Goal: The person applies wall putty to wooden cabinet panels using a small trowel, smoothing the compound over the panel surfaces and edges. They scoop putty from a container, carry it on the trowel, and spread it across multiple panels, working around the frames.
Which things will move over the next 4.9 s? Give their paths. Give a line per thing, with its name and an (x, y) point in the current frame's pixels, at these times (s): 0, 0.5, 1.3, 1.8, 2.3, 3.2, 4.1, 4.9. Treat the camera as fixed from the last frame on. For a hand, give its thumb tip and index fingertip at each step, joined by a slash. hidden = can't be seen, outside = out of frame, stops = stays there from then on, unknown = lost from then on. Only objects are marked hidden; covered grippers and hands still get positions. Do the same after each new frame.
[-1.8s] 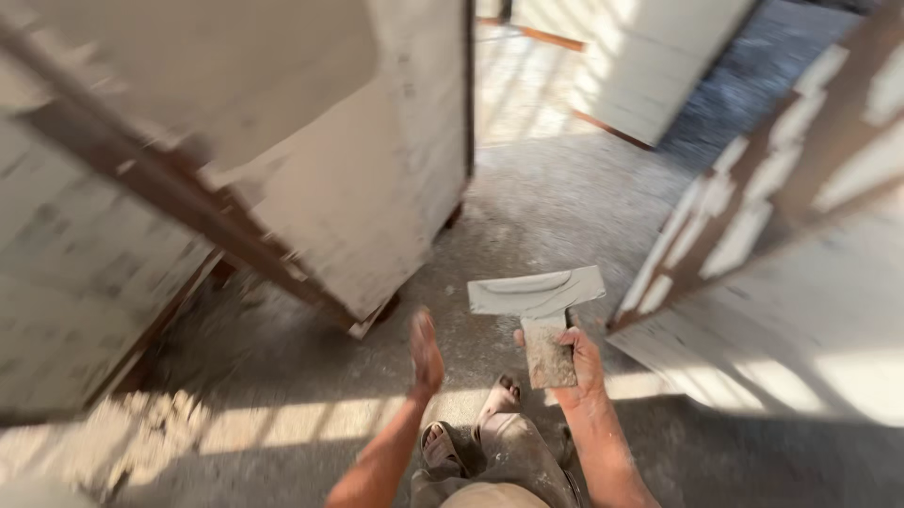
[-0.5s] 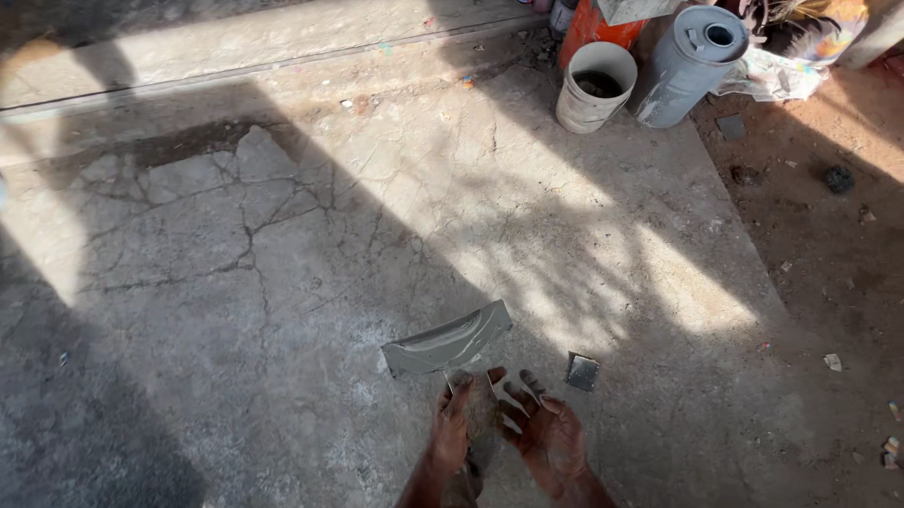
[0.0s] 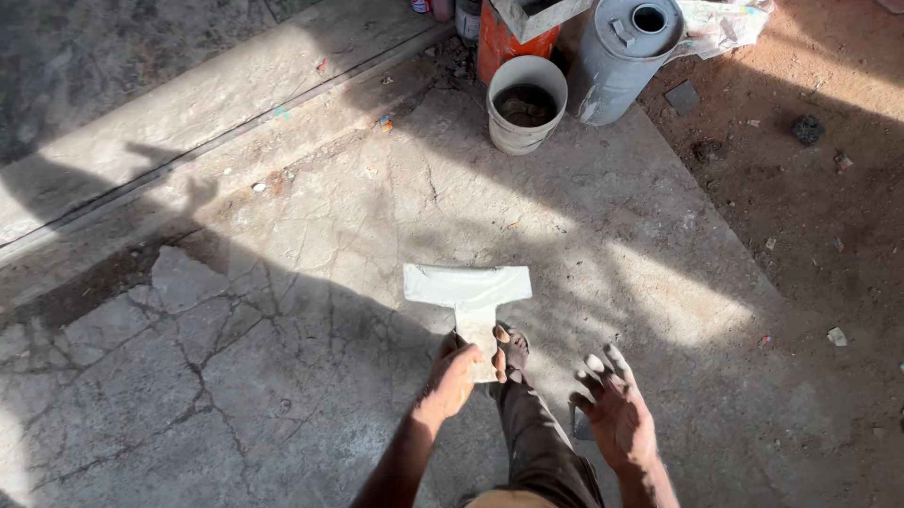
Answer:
T-shaped putty trowel: (472, 303) (493, 52) (529, 4) (537, 21) (551, 6) (564, 2) (550, 28) (556, 9)
flat rectangular metal scraper: hidden outside outside outside outside outside (587, 5) (588, 1)
left hand: (483, 358)/(499, 336) (499, 87)/(508, 74) (534, 18)/(538, 22) (538, 32)/(542, 37) (553, 17)/(557, 25) (558, 18)/(561, 24) (545, 38)/(547, 42) (558, 16)/(557, 34)
right hand: (628, 386)/(608, 352) (605, 10)/(597, 18) (594, 24)/(623, 10) (601, 15)/(608, 13) outside outside (584, 41)/(589, 45) (597, 35)/(594, 45)

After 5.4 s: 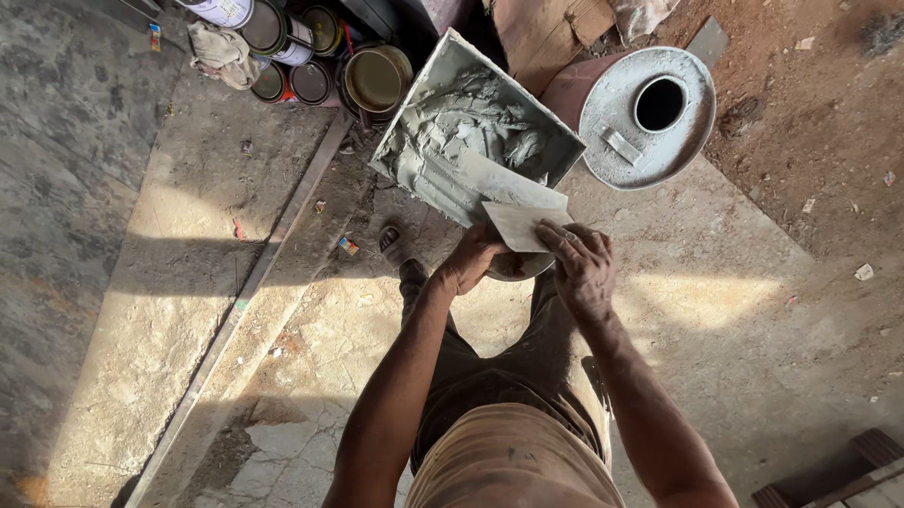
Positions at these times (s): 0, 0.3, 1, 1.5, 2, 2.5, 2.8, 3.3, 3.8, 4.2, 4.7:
T-shaped putty trowel: (506, 189) (506, 189) (497, 214) (496, 212) (462, 188) (468, 193) (485, 192) (478, 249) (497, 226) (480, 182) (457, 189)
flat rectangular metal scraper: (527, 227) (520, 234) (521, 187) (542, 184) (556, 191) (510, 218) (499, 217) (563, 154) (554, 153) stops
left hand: (513, 243)/(519, 226) (512, 255)/(523, 239) (509, 257)/(510, 246) (503, 253)/(506, 239) (463, 225)/(437, 194) (474, 232)/(450, 202) (489, 266)/(480, 230) (474, 282)/(454, 254) (486, 247)/(510, 271) (380, 214)/(408, 210) (354, 193)/(385, 177)
right hand: (549, 242)/(539, 229) (548, 242)/(532, 232) (528, 212)/(529, 205) (547, 202)/(549, 200) (570, 220)/(570, 202) (525, 241)/(508, 223) (518, 243)/(498, 220) (575, 149)/(594, 121) (506, 258)/(497, 220) (476, 186)/(479, 169) (429, 189)/(438, 190)

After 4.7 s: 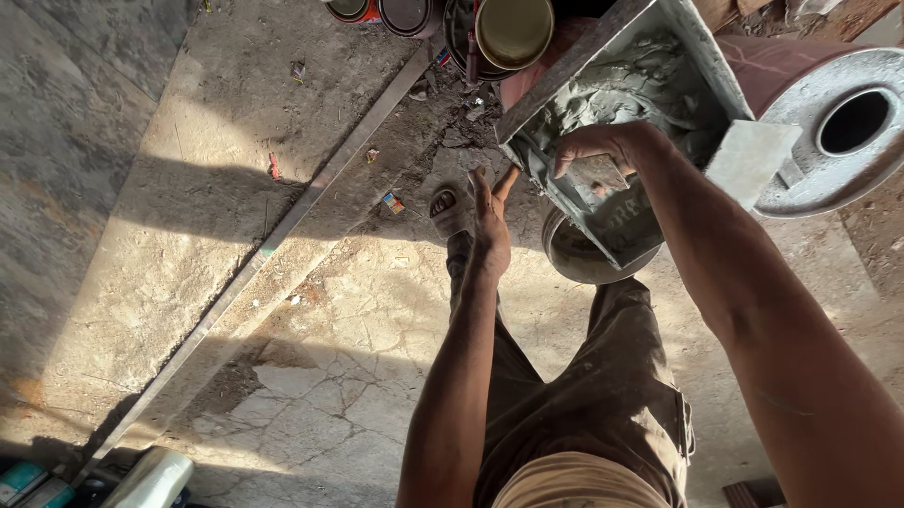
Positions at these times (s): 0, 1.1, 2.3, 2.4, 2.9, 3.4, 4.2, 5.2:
T-shaped putty trowel: (579, 181) (592, 219) (622, 205) (599, 196) (595, 211) (591, 215) (590, 216) (653, 427)
left hand: (467, 173)/(494, 151) (515, 222)/(496, 191) (515, 216)/(499, 189) (512, 215)/(497, 193) (509, 217)/(500, 192) (514, 219)/(502, 193) (513, 218)/(500, 195) (471, 237)/(477, 230)
right hand: (548, 177)/(548, 175) (608, 232)/(607, 201) (626, 207)/(603, 180) (605, 206)/(588, 173) (588, 203)/(570, 199) (587, 210)/(570, 202) (588, 207)/(574, 192) (683, 473)/(670, 432)

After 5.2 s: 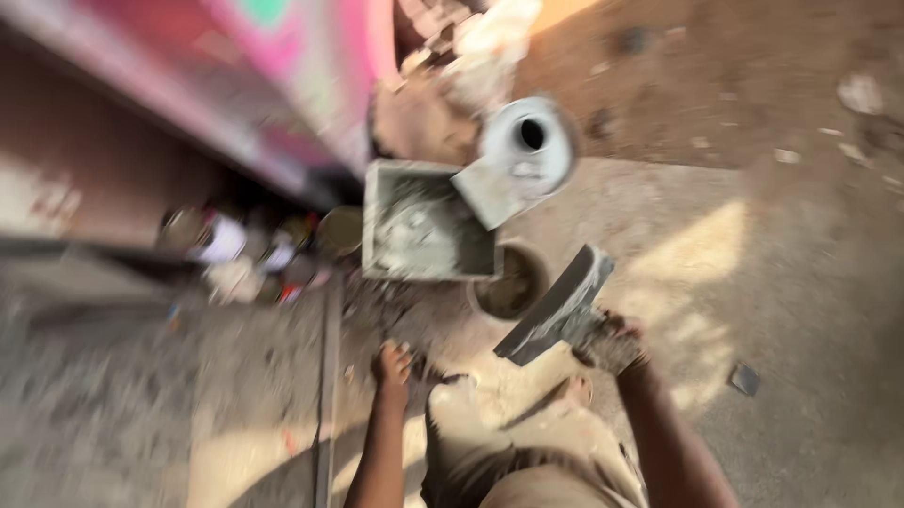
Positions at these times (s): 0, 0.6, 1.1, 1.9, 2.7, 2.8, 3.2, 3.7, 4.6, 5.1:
T-shaped putty trowel: (571, 316) outside outside outside outside outside outside outside outside outside
left hand: (393, 327)/(401, 325) (729, 372)/(714, 358) unknown
right hand: (620, 324)/(579, 308) outside outside outside outside outside outside outside outside outside

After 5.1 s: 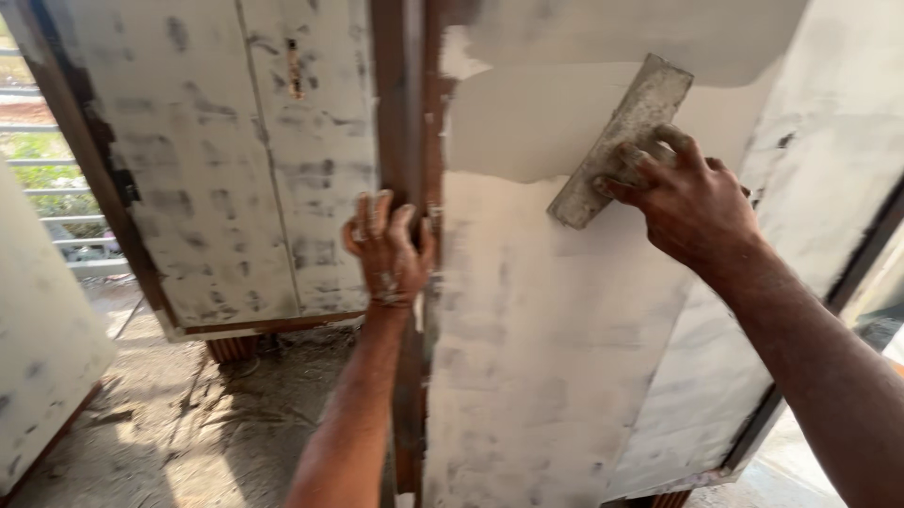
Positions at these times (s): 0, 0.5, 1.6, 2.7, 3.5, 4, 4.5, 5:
T-shaped putty trowel: (630, 147) (743, 137) (517, 125) (549, 241) (500, 216) (691, 228) (739, 246) (483, 213)
left hand: (429, 205)/(405, 190) (411, 216)/(393, 198) (431, 205)/(419, 195) (422, 241)/(416, 229) (419, 243)/(420, 219) (417, 223)/(387, 195) (398, 221)/(379, 201) (399, 217)/(387, 199)
right hand: (650, 196)/(603, 183) (763, 200)/(710, 183) (539, 178)/(522, 167) (532, 297)/(521, 246) (525, 277)/(498, 255) (710, 273)/(654, 264) (740, 306)/(703, 274) (524, 274)/(498, 252)

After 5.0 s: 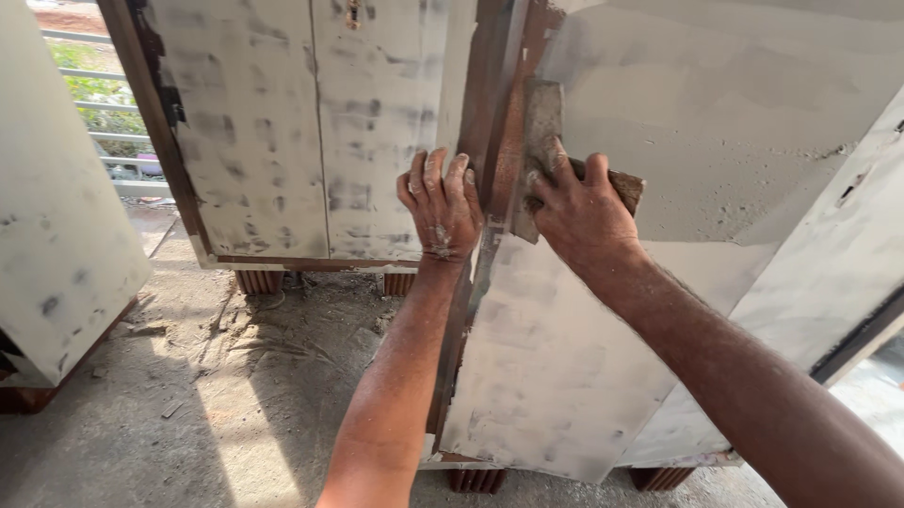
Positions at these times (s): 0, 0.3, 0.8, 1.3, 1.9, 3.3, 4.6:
T-shaped putty trowel: (551, 165) (701, 191) (806, 316) (566, 261) (538, 266) (559, 276) (586, 379)
left hand: (470, 157)/(462, 136) (473, 157)/(460, 136) (494, 157)/(461, 112) (492, 185)/(459, 134) (497, 187)/(462, 143) (503, 187)/(428, 131) (482, 222)/(436, 177)
right hand: (585, 233)/(560, 208) (701, 256)/(671, 229) (789, 345)/(757, 315) (531, 301)/(533, 252) (544, 325)/(523, 295) (563, 340)/(535, 313) (574, 408)/(559, 380)

